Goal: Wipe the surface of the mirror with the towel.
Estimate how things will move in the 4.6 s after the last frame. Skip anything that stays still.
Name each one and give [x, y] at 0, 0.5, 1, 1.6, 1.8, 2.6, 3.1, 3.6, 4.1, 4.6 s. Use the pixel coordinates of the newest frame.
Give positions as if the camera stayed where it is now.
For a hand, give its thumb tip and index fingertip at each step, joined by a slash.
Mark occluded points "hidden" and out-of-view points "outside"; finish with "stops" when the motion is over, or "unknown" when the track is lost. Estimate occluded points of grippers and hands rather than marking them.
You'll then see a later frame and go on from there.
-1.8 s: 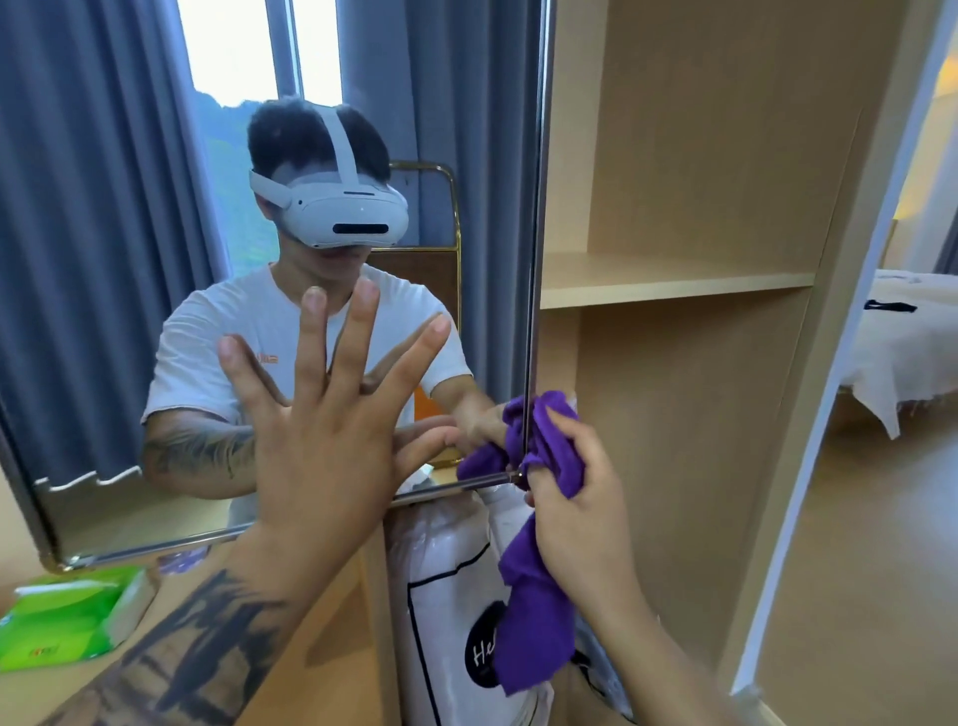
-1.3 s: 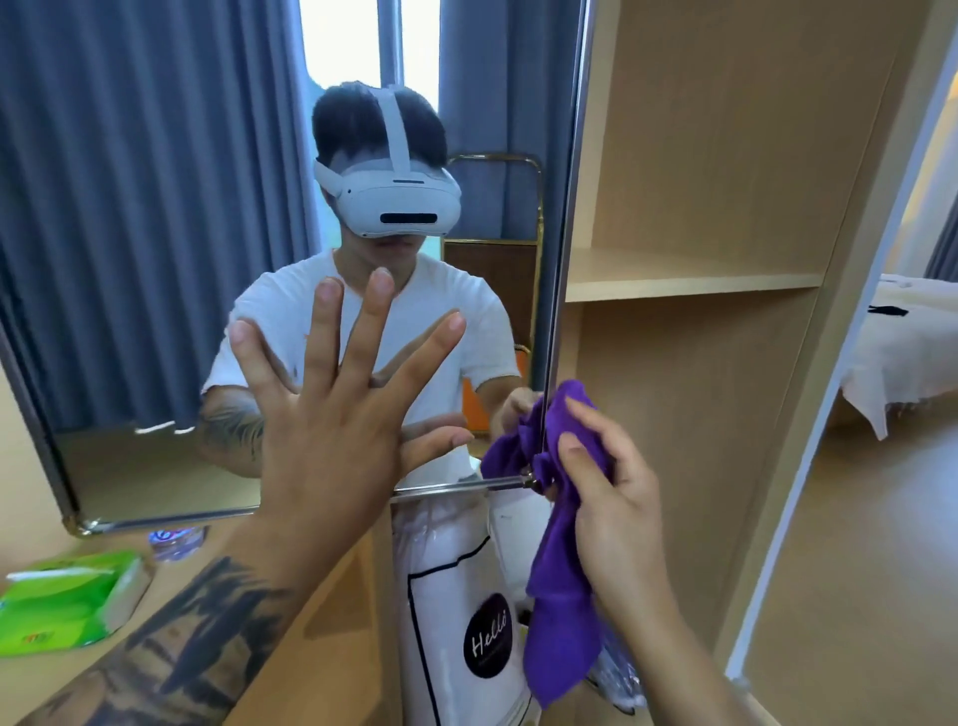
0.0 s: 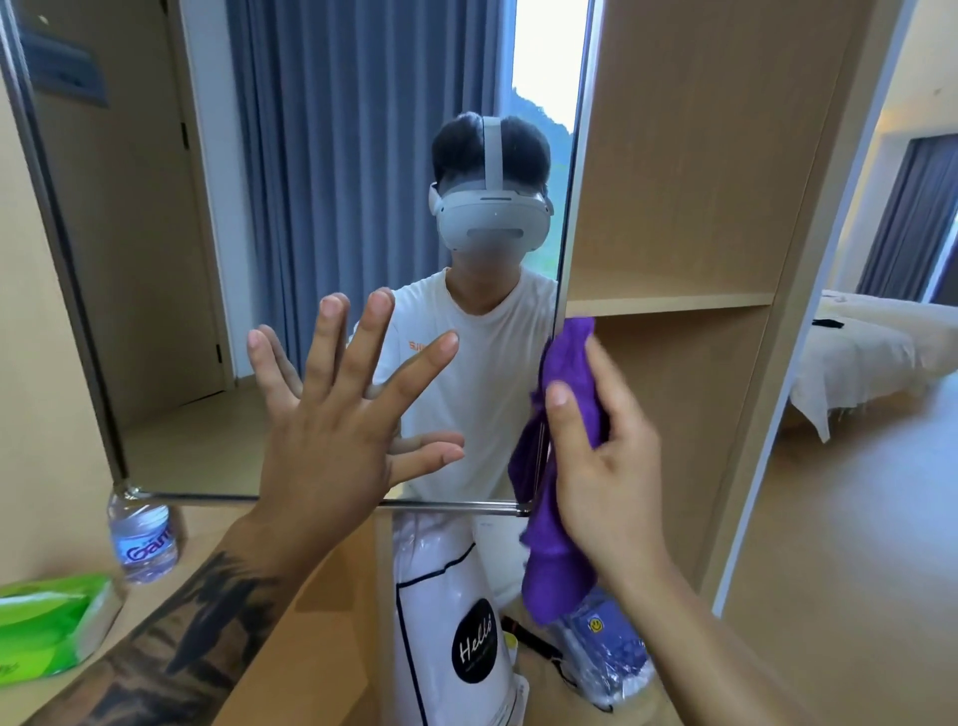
purple towel: [560, 476] [565, 450] [560, 469] [556, 481] [547, 501] [559, 483] [557, 472] [552, 487] [547, 464] [558, 426]
metal-framed full-length mirror: [317, 247] [323, 247] [322, 241] [324, 251] [320, 249] [311, 212] [316, 215] [320, 233] [320, 206] [316, 163]
left hand: [460, 438]/[443, 332] [460, 437]/[439, 333] [460, 435]/[440, 332] [460, 435]/[439, 333] [462, 434]/[439, 333] [457, 437]/[439, 335] [460, 431]/[444, 333] [463, 430]/[441, 333] [462, 434]/[441, 333] [490, 291]/[462, 145]
right hand: [557, 390]/[582, 336] [560, 364]/[590, 307] [553, 388]/[581, 332] [554, 399]/[582, 341] [553, 407]/[579, 353] [550, 382]/[581, 321] [550, 372]/[580, 311] [545, 399]/[580, 339] [543, 378]/[581, 311] [556, 326]/[596, 250]

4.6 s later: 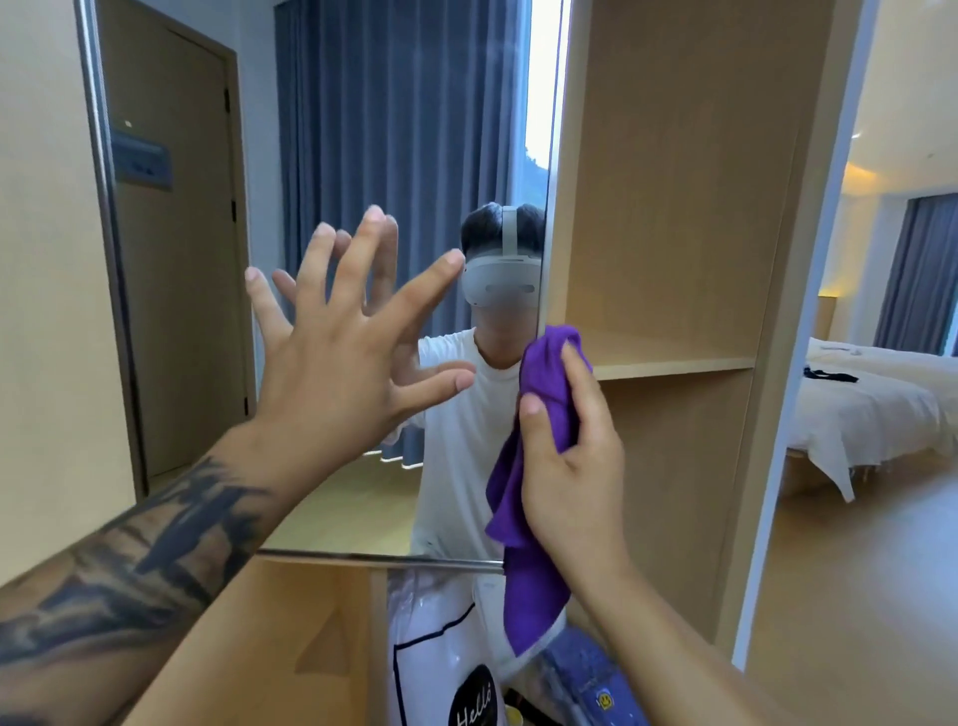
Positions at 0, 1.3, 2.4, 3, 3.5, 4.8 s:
purple towel: [531, 486] [528, 450] [532, 406] [542, 273] [540, 264] [533, 288]
metal-framed full-length mirror: [329, 269] [332, 263] [330, 269] [357, 94] [357, 36] [360, 11]
left hand: [471, 367]/[448, 251] [481, 357]/[449, 236] [482, 362]/[454, 233] [508, 185]/[481, 67] [517, 184]/[488, 97] [511, 193]/[485, 88]
right hand: [530, 396]/[561, 334] [537, 346]/[567, 291] [536, 302]/[567, 244] [540, 236]/[567, 175] [543, 261]/[565, 209] [542, 262]/[553, 238]

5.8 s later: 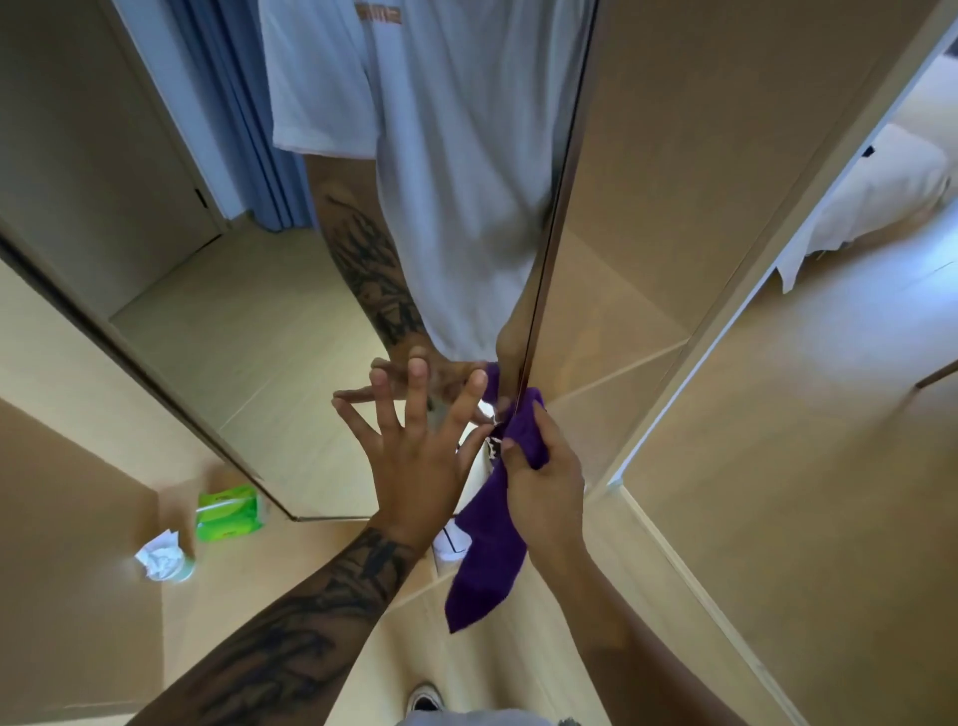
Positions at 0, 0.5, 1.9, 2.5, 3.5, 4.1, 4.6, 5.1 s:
purple towel: [494, 516] [502, 515] [513, 473] [529, 417] [516, 404] [551, 380] [558, 324] [549, 278]
metal-framed full-length mirror: [329, 225] [331, 217] [310, 200] [308, 197] [298, 182] [260, 148] [240, 108] [251, 96]
left hand: [489, 414]/[467, 363] [486, 416]/[466, 361] [483, 414]/[468, 356] [479, 427]/[466, 355] [486, 430]/[468, 357] [459, 342]/[438, 259] [513, 176]/outside [523, 153]/outside
right hand: [511, 447]/[528, 401] [516, 443]/[537, 392] [522, 407]/[524, 356] [539, 346]/[541, 292] [531, 326]/[547, 268] [546, 302]/[548, 239] [563, 214]/[569, 136] [569, 174]/[580, 107]

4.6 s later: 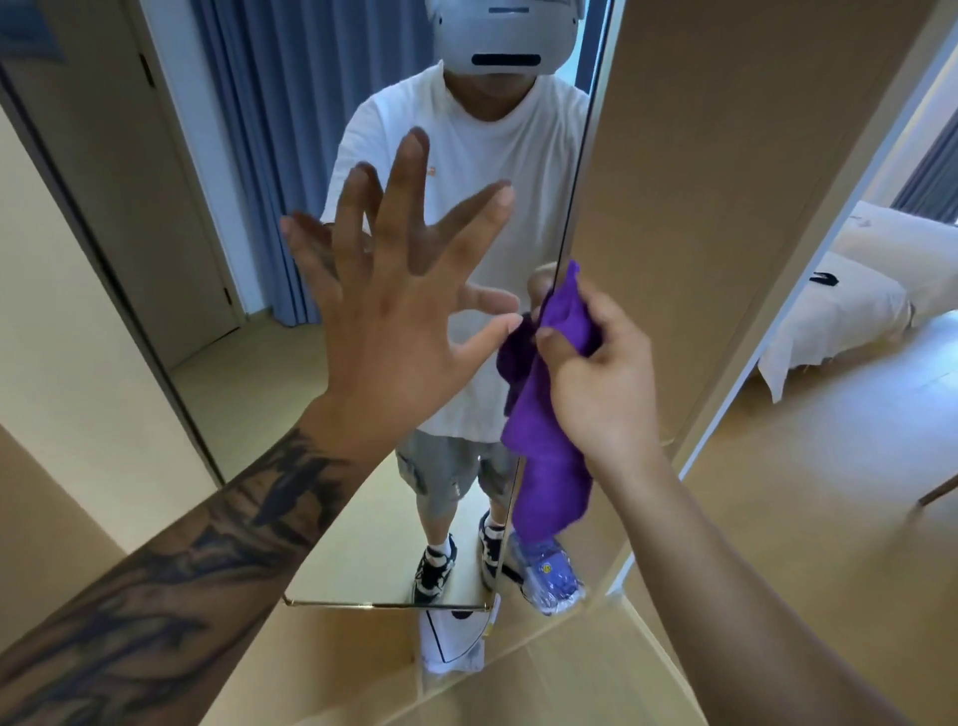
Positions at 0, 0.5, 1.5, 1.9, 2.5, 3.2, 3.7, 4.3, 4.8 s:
purple towel: [548, 412] [541, 377] [539, 413] [544, 354] [540, 349] [549, 355] [559, 292] [557, 302] [536, 358]
metal-framed full-length mirror: [344, 262] [350, 254] [344, 220] [325, 194] [313, 205] [326, 186] [313, 164] [294, 121] [328, 180]
left hand: [516, 308]/[483, 191] [523, 293]/[483, 192] [521, 300]/[485, 189] [508, 283]/[488, 172] [508, 271]/[489, 167] [507, 284]/[492, 175] [502, 281]/[485, 157] [456, 199]/[423, 80] [255, 212]/[72, 80]
right hand: [551, 333]/[555, 281] [555, 306]/[563, 263] [543, 336]/[552, 284] [564, 258]/[581, 201] [562, 250]/[565, 199] [566, 243]/[559, 194] [584, 149]/[601, 84] [582, 164]/[598, 101] [561, 254]/[588, 196]

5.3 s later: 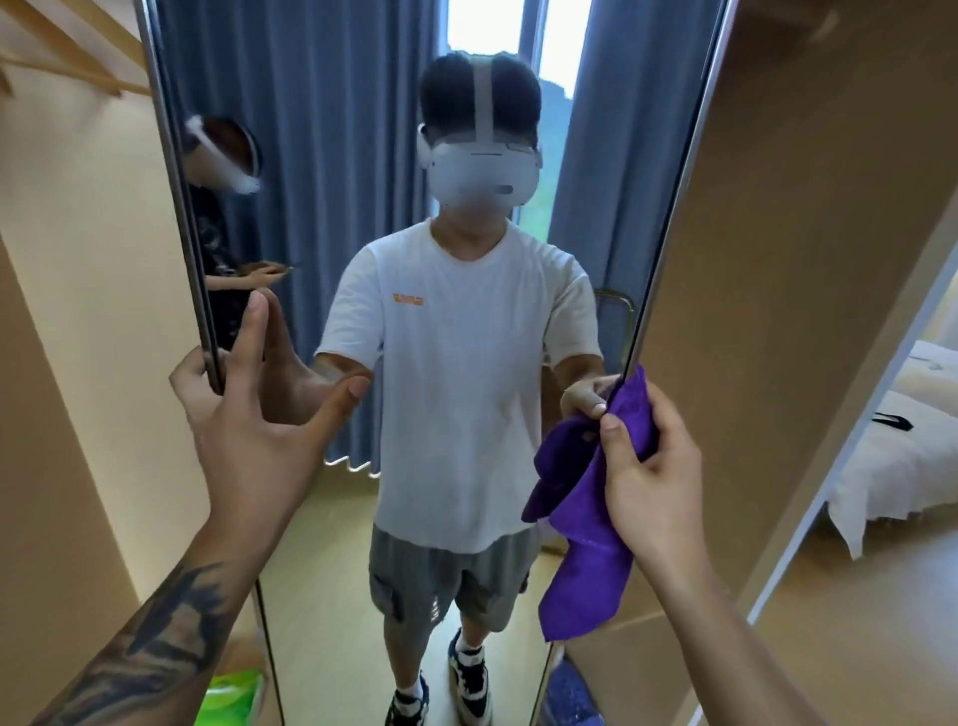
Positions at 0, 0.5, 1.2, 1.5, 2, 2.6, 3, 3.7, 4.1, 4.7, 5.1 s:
purple towel: [590, 509] [588, 456] [593, 423] [593, 450] [591, 455] [607, 415] [624, 421] [609, 325] [617, 305] [623, 261] [612, 297]
metal-framed full-length mirror: [419, 344] [411, 323] [390, 296] [384, 280] [385, 293] [400, 306] [393, 305] [389, 249] [388, 231] [391, 236] [389, 228]
left hand: [359, 390]/[253, 302] [381, 396]/[272, 305] [540, 372]/[542, 287] [535, 369]/[544, 278] [535, 374]/[546, 280] [538, 373]/[551, 282] [529, 374]/[531, 278] [555, 259]/[566, 106] [559, 254]/[568, 108] [571, 258]/[570, 108] [568, 262]/[570, 108]
right hand: [613, 418]/[615, 378] [605, 356]/[619, 316] [608, 318]/[617, 280] [598, 352]/[604, 315] [598, 357]/[604, 320] [613, 303]/[612, 269] [610, 310]/[606, 286] [633, 221]/[626, 187] [643, 180]/[628, 154] [656, 133]/[645, 106] [642, 170]/[657, 123]

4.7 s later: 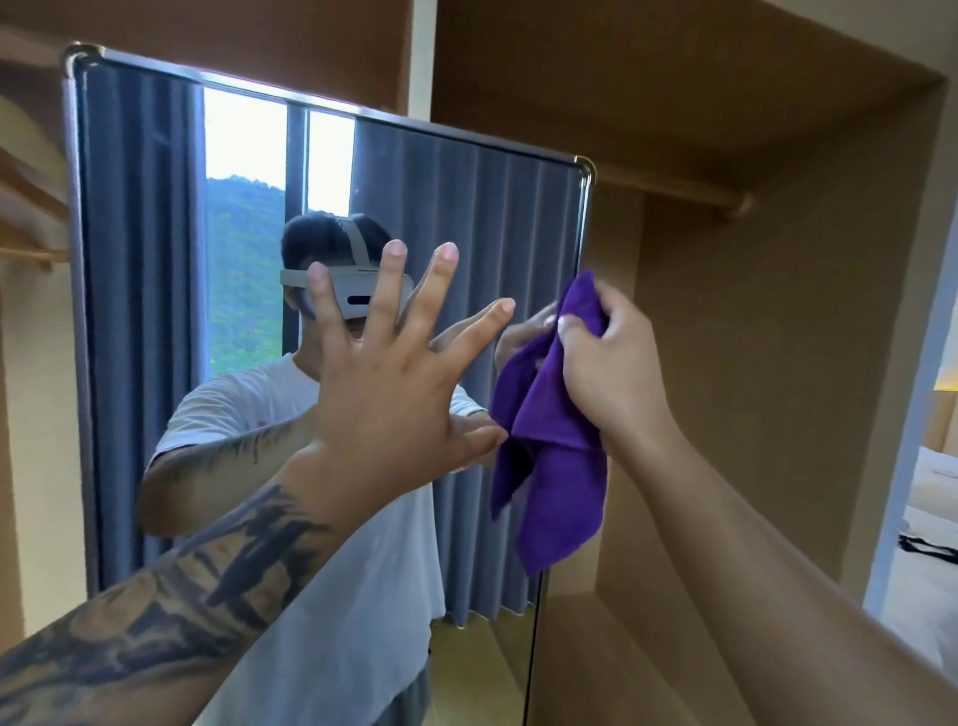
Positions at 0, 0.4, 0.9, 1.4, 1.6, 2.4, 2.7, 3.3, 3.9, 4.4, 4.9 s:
purple towel: [557, 427] [550, 462] [553, 432] [562, 404] [558, 383] [564, 271] [532, 272] [520, 282] [509, 279] [502, 283] [487, 275]
metal-framed full-length mirror: [322, 412] [320, 405] [325, 407] [316, 402] [314, 402] [331, 384] [340, 370] [338, 387] [337, 404] stops
left hand: [503, 426]/[492, 298] [502, 429]/[492, 298] [507, 424]/[492, 296] [512, 423]/[494, 298] [512, 422]/[493, 298] [444, 308]/[430, 201] [448, 324]/[435, 213] [447, 318]/[436, 205] [438, 323]/[425, 216] [441, 322]/[429, 213] [436, 322]/[419, 229]
right hand: [573, 315]/[563, 292] [565, 345]/[579, 303] [570, 315]/[588, 272] [573, 290]/[569, 260] [573, 268]/[576, 235] [523, 172]/[497, 98] [466, 161]/[427, 92] [471, 164]/[449, 96] [484, 175]/[459, 94] [460, 161]/[430, 92] [446, 158]/[433, 99]

